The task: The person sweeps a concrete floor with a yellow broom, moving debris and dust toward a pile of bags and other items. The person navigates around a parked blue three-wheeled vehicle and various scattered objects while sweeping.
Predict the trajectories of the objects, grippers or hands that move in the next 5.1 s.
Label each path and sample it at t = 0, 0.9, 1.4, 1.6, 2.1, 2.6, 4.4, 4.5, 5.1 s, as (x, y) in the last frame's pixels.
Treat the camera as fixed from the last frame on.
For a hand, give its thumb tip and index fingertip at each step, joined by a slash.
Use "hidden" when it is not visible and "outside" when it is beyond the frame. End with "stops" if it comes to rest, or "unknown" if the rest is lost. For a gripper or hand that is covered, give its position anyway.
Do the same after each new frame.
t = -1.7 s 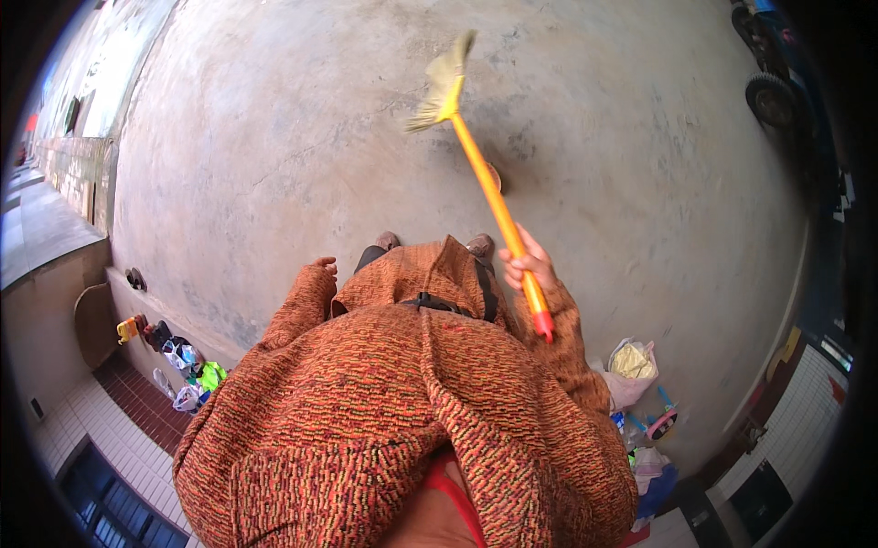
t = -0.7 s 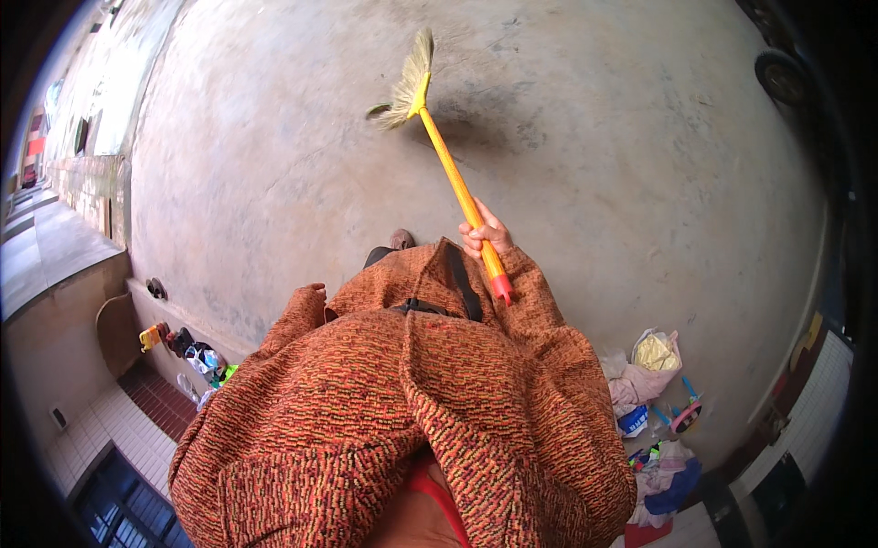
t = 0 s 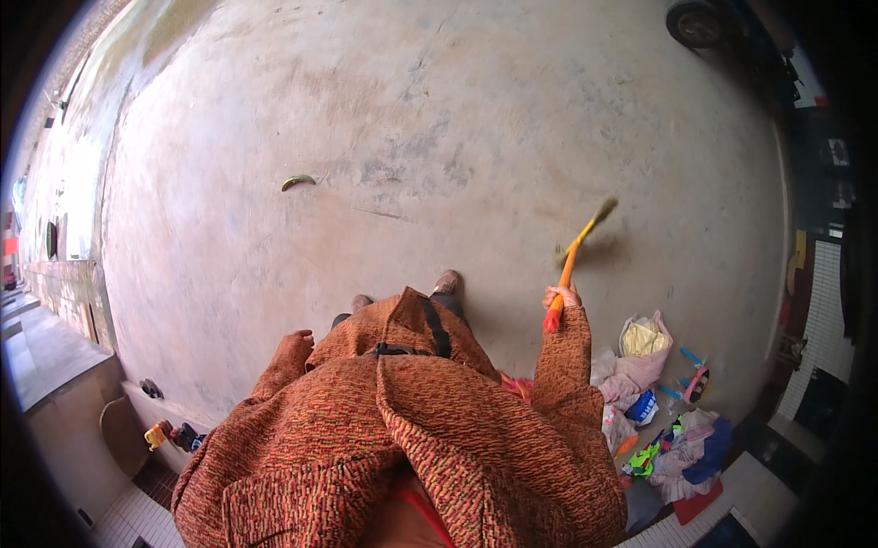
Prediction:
yellow broom with orange handle: (571, 258) (443, 141) (556, 126) (614, 145) (604, 124) (588, 24) (600, 24) (612, 11) (681, 64)
left hand: (314, 336)/(313, 333) (336, 326)/(333, 321) (358, 241)/(357, 242) (359, 231)/(356, 228) (434, 199)/(424, 201) (456, 150)/(452, 147) (593, 31)/(588, 45) (605, 14)/(597, 25) (663, 57)/(660, 63)
right hand: (552, 288)/(557, 283) (486, 222)/(477, 191) (581, 217)/(583, 191) (621, 213)/(621, 198) (598, 145)/(596, 141) (650, 85)/(629, 77) (650, 94)/(647, 98) (658, 120)/(653, 131) (690, 127)/(682, 136)

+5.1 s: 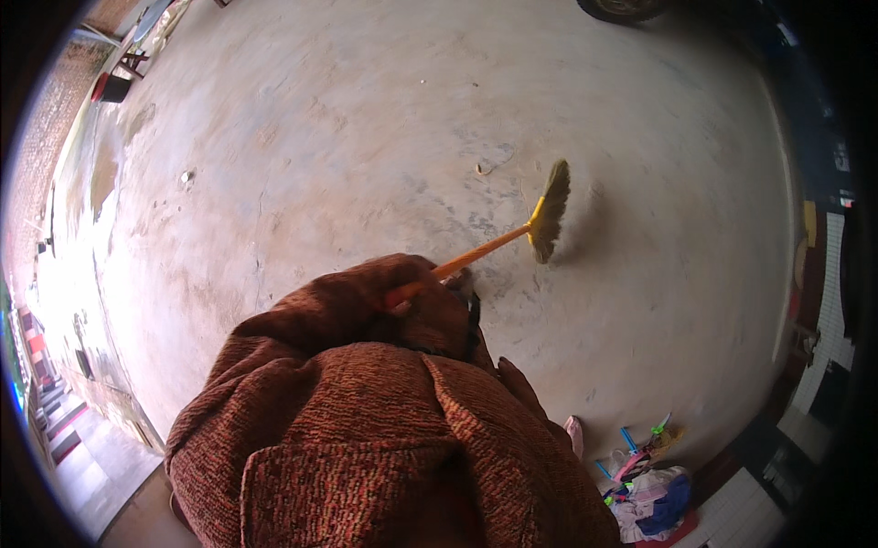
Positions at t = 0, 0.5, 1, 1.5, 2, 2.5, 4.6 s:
yellow broom with orange handle: (502, 241) (378, 217) (256, 217) (348, 143) (331, 116) (340, 39) outside
small dry stem scrap: (481, 169) (375, 168) (267, 179) (268, 186) stops
left hand: (430, 283)/(439, 279) (341, 259)/(342, 264) (253, 281)/(259, 273) (310, 219)/(330, 206) (314, 164)/(316, 166) (295, 102)/(302, 102) (368, 14)/(367, 7)
right hand: (510, 359)/(510, 353) (505, 340)/(504, 337) (491, 279)/(495, 278) (495, 266)/(499, 266) (534, 194)/(532, 199) (539, 115)/(540, 121) outside

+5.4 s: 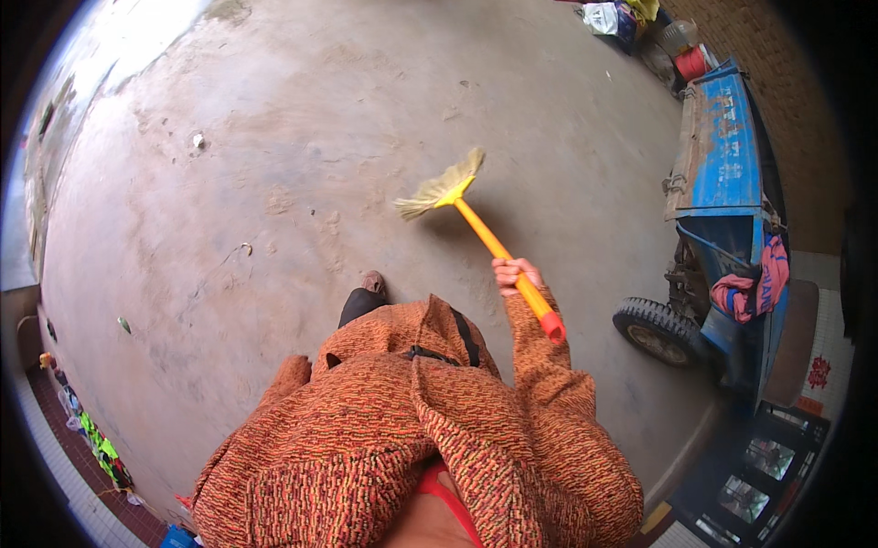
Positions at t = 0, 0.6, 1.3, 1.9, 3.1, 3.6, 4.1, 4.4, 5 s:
yellow broom with orange handle: (475, 223) (562, 222) (503, 76) (592, 96) (642, 60) (663, 93) (628, 55) (593, 29) outside
white paper scrap: (608, 74) (608, 74) (608, 74) (608, 74) (608, 74) (608, 74) (611, 67) (586, 53) (512, 23)
left hand: (309, 366)/(305, 364) (311, 312)/(307, 305) (359, 255)/(352, 257) (379, 145)/(373, 144) (459, 52)/(455, 54) (527, 65)/(521, 67) (538, 85)/(529, 86) (537, 98)/(530, 98) (538, 105)/(530, 106)
right hand: (513, 260)/(506, 262) (555, 229)/(553, 232) (549, 103)/(543, 105) (583, 101)/(580, 105) (630, 72)/(630, 76) (657, 92)/(656, 94) (628, 62)/(629, 65) (603, 45)/(604, 47) (546, 5)/(548, 6)

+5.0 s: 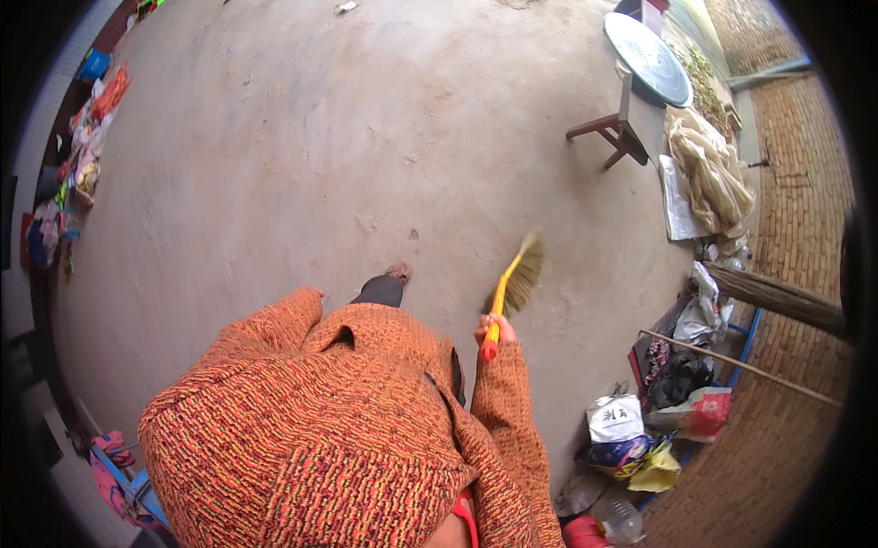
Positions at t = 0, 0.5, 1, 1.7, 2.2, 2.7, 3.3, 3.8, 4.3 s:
yellow broom with orange handle: (502, 290) (516, 216) (561, 305) (479, 136) (502, 87) (441, 73) (321, 58) (275, 161) (329, 46)
white paper scrap: (414, 160) (359, 33) stops
left hand: (320, 304)/(322, 295) (326, 296)/(325, 289) (343, 288)/(343, 282) (338, 334)/(336, 329) (346, 269)/(346, 265) (347, 287)/(346, 289) (400, 277)/(398, 283) (388, 286)/(387, 289) (377, 230)/(374, 236)
right hand: (494, 313)/(493, 317) (559, 292)/(538, 281) (566, 323)/(563, 323) (508, 151)/(495, 155) (541, 117)/(525, 117) (451, 67)/(457, 67) (371, 49)/(360, 62) (321, 95)/(317, 112) (362, 1)/(361, 12)

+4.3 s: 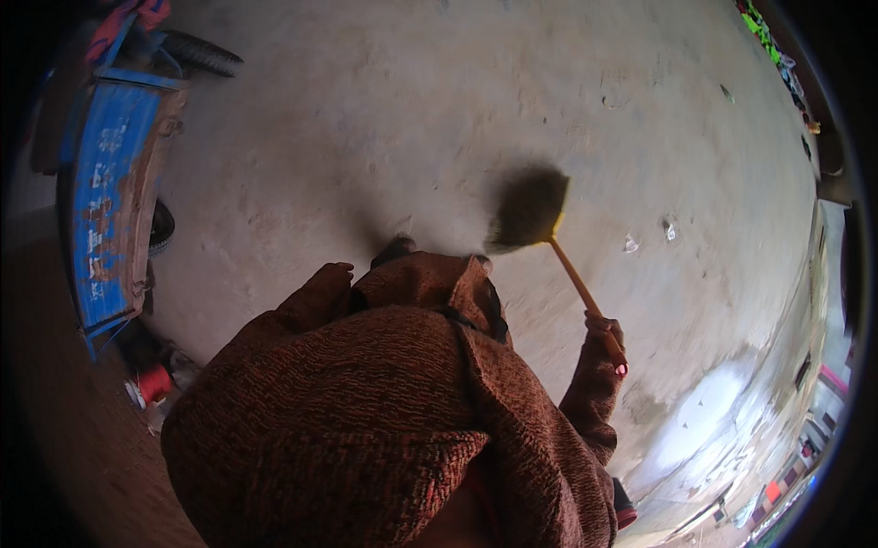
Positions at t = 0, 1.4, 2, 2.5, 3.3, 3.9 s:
yellow broom with orange handle: (565, 263) (532, 125) (662, 148) (574, 56) (702, 157) (713, 76)
left hand: (346, 287)/(346, 279) (369, 220)/(365, 218) (401, 202)/(401, 199) (394, 217)/(390, 214) (430, 189)/(424, 191) (465, 149)/(460, 152)
right hand: (607, 318)/(595, 311) (597, 170)/(575, 162) (676, 189)/(673, 192) (616, 108)/(603, 100) (717, 185)/(712, 182) (736, 124)/(727, 113)

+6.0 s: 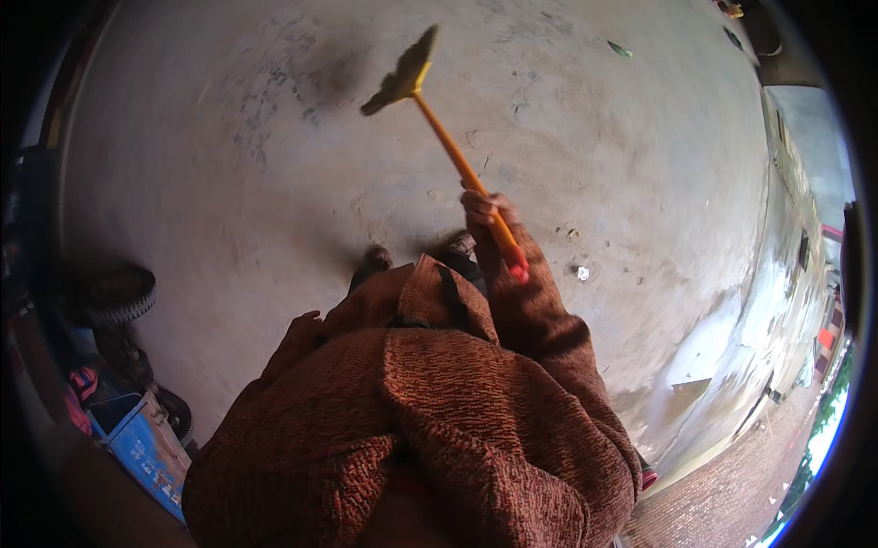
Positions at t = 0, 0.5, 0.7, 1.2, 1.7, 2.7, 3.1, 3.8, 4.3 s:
yellow broom with orange handle: (438, 129) (505, 159) (567, 181) (643, 158) (538, 65) (633, 110) (692, 145) (635, 265) (615, 208)
right hand: (496, 199)/(476, 184) (550, 214)/(534, 204) (592, 241)/(575, 223) (618, 275)/(612, 241) (581, 184)/(554, 152) (670, 159)/(658, 151) (705, 201)/(701, 198) (637, 292)/(635, 289) (617, 213)/(615, 217)

